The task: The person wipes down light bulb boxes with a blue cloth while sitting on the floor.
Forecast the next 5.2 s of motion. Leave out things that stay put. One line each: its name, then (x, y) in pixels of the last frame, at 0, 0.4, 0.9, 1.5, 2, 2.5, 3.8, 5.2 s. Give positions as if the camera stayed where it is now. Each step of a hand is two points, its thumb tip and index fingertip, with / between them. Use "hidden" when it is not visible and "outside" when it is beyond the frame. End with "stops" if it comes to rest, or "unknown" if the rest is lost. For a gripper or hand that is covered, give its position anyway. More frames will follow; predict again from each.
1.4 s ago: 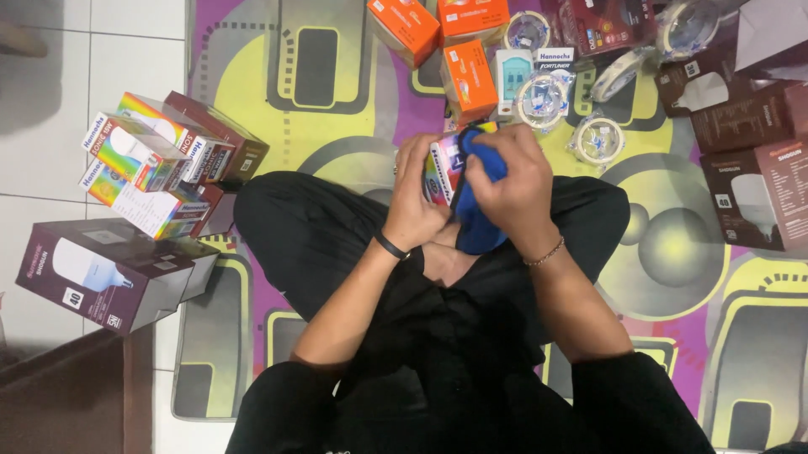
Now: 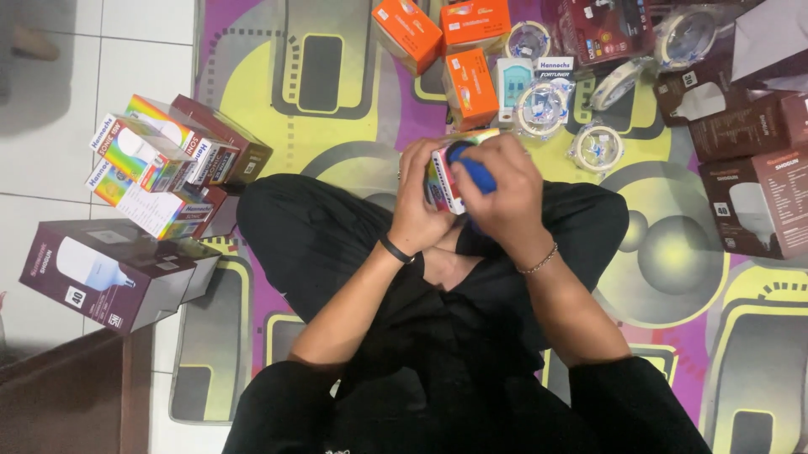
rainbow-colored Hannochs light bulb box: (451, 174) (454, 175) (444, 173) (435, 156) (424, 162) (422, 162) (417, 149) (426, 141)
blue cloth with black trim: (477, 182) (485, 170) (470, 180) (469, 214) (454, 213) (449, 212) (454, 206) (455, 186)
left hand: (457, 198)/(442, 142) (466, 198)/(450, 145) (460, 187)/(451, 138) (430, 176)/(421, 130) (414, 175)/(412, 148) (407, 172)/(416, 154) (374, 148)/(372, 117) (418, 150)/(410, 112)
right hand: (455, 163)/(463, 159) (466, 151)/(470, 145) (451, 164)/(456, 157) (479, 162)/(491, 128) (465, 151)/(467, 133) (461, 154)/(455, 143) (460, 171)/(453, 156) (473, 105)/(469, 93)

